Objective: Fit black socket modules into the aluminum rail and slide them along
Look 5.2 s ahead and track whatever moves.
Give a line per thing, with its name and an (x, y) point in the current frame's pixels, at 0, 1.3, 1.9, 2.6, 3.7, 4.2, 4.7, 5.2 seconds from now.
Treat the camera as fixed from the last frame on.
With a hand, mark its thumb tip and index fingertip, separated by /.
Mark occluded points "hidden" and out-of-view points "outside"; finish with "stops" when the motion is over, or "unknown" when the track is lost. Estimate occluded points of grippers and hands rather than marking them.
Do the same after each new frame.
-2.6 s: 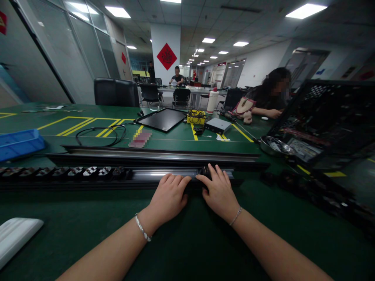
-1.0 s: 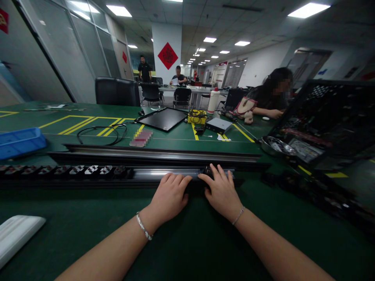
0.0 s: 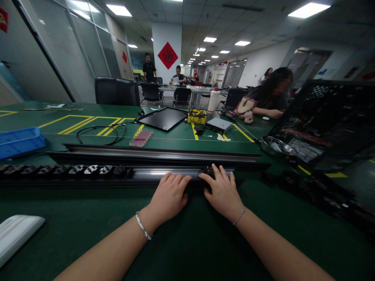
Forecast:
right hand: (208, 187)/(200, 175) (209, 186)/(202, 176) (208, 187)/(201, 176) (208, 188)/(202, 176) (208, 186)/(203, 177) (207, 188)/(202, 174) (212, 172)/(215, 167) (212, 172)/(217, 165)

